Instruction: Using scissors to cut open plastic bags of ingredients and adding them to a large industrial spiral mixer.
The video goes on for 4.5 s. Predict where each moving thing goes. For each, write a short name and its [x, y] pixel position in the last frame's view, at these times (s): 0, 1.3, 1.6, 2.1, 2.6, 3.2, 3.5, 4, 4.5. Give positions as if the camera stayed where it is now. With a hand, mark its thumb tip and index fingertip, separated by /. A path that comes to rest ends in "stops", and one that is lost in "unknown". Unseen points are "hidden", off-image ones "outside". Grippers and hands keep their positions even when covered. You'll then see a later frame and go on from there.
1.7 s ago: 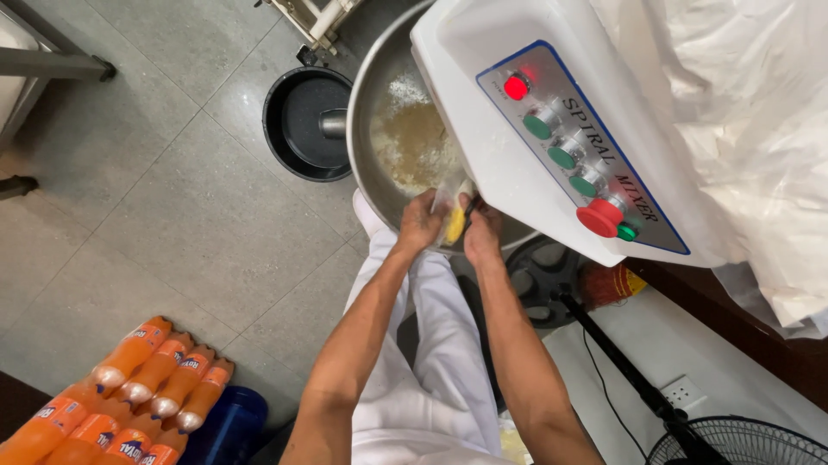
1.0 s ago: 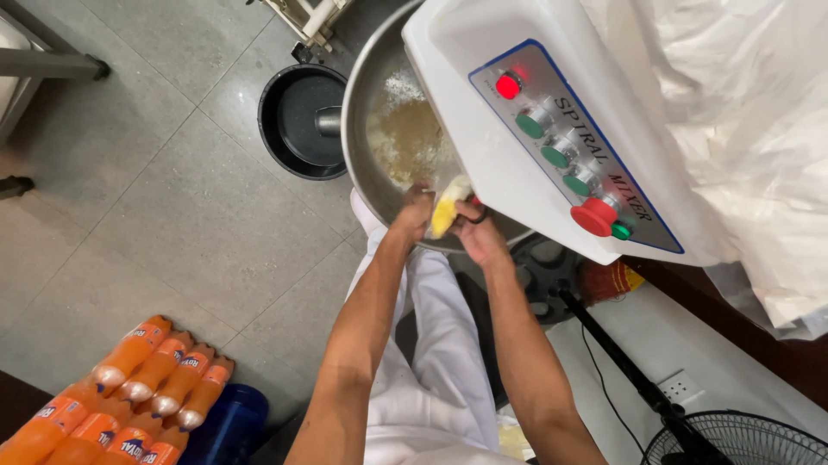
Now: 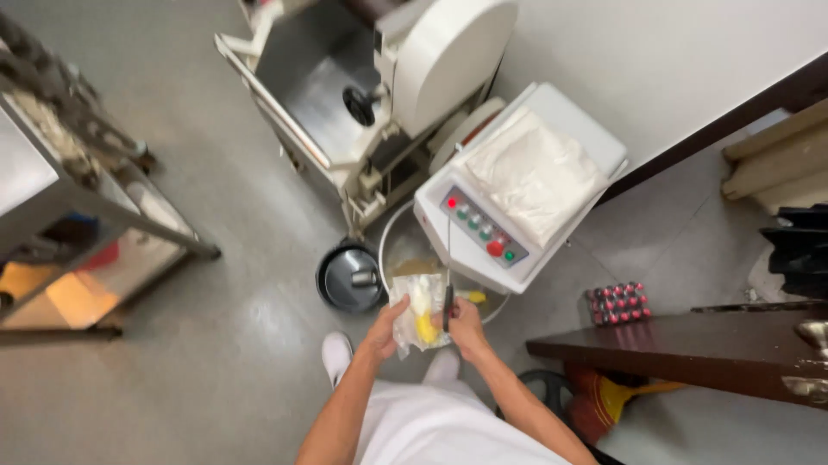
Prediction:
clear plastic bag of yellow and white fat: [420, 311] [432, 187] [433, 188] [414, 183] [416, 192] [416, 194] [424, 199] [419, 196] [430, 206]
large scissors with black and red handles: [449, 282] [486, 309] [478, 303] [484, 320] [467, 326] [463, 326] [473, 318] [461, 326] [467, 310]
left hand: [418, 297]/[419, 296] [437, 194]/[447, 196] [437, 196]/[439, 195] [418, 188]/[435, 192] [418, 204]/[413, 189] [416, 205]/[416, 189] [426, 206]/[430, 203] [421, 203]/[433, 197] [435, 213]/[441, 203]
right hand: [427, 320]/[438, 309] [477, 340]/[471, 320] [466, 335]/[464, 320] [485, 358]/[459, 337] [479, 375]/[443, 360] [474, 376]/[440, 361] [479, 369]/[444, 350] [474, 372]/[440, 359] [474, 355]/[443, 340]

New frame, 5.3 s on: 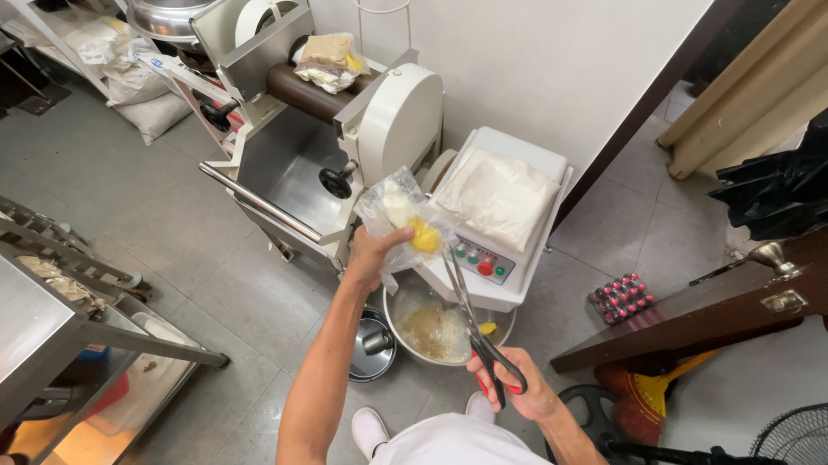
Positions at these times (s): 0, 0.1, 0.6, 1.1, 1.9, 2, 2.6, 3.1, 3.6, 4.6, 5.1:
clear plastic bag of yellow and white fat: [406, 222] [406, 223] [406, 233] [422, 245] [440, 255] [436, 252] [453, 275] [473, 298] [461, 276] [492, 269] [457, 284]
large scissors with black and red handles: [474, 329] [473, 329] [475, 335] [471, 328] [485, 323] [487, 325] [491, 318] [529, 240] [520, 244] [535, 326] [563, 294]
left hand: [414, 232]/[409, 213] [414, 234]/[410, 213] [413, 242]/[411, 220] [428, 263]/[431, 233] [447, 268]/[446, 241] [445, 265]/[444, 242] [458, 284]/[458, 254] [488, 309]/[477, 278] [449, 231]/[433, 237] [490, 234]/[491, 240] [434, 250]/[440, 261]
right hand: [495, 362]/[467, 369] [494, 365]/[468, 370] [497, 370]/[472, 377] [489, 365]/[469, 368] [501, 351]/[475, 358] [506, 357]/[479, 364] [513, 343]/[482, 355] [500, 282]/[509, 271] [487, 272]/[499, 268] [565, 362]/[526, 364] [539, 323]/[546, 323]

